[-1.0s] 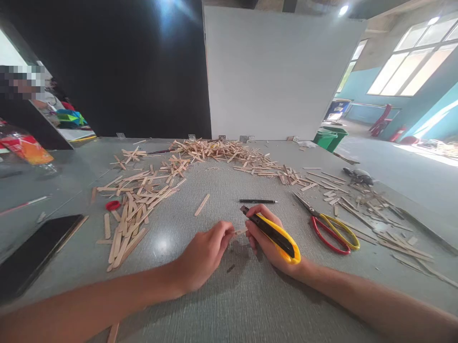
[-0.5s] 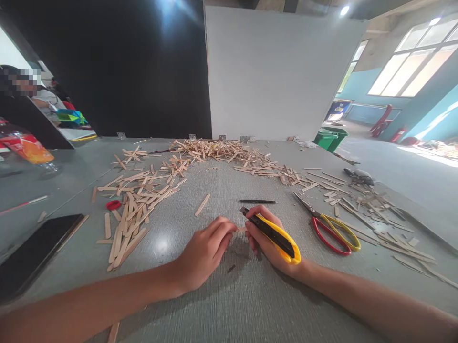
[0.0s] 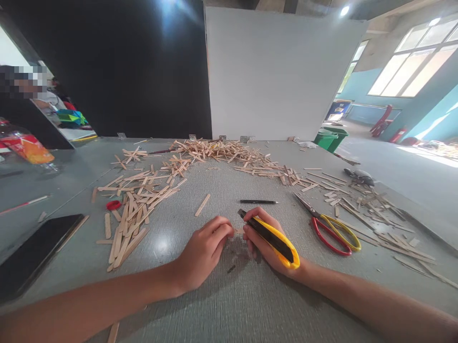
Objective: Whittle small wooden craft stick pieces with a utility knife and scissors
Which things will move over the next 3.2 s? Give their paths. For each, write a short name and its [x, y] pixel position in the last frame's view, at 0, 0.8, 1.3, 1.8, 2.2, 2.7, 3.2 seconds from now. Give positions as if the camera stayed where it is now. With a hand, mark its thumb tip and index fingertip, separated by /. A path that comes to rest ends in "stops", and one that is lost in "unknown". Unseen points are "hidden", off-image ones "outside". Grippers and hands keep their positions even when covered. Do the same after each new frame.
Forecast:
yellow and black utility knife: [273, 238] [274, 229] [265, 249] [261, 244] [225, 234] stops
small wooden craft stick: [239, 232] [237, 223] [233, 214] [229, 222] [230, 232] [229, 228] [229, 227]
red and yellow handled scissors: [326, 225] [326, 225] [326, 225] [326, 225] [326, 225] [314, 218] [306, 219]
left hand: [225, 232]/[235, 240] [225, 228]/[229, 235] [230, 234]/[239, 223] [224, 223]/[229, 221] [236, 236]/[230, 235] [228, 235]/[232, 233] [229, 235]/[236, 230]
right hand: [243, 225]/[246, 224] [248, 216]/[251, 215] [239, 239]/[242, 231] [246, 234]/[244, 215] [251, 230]/[236, 209] [310, 229]/[313, 221] [303, 229]/[306, 224]

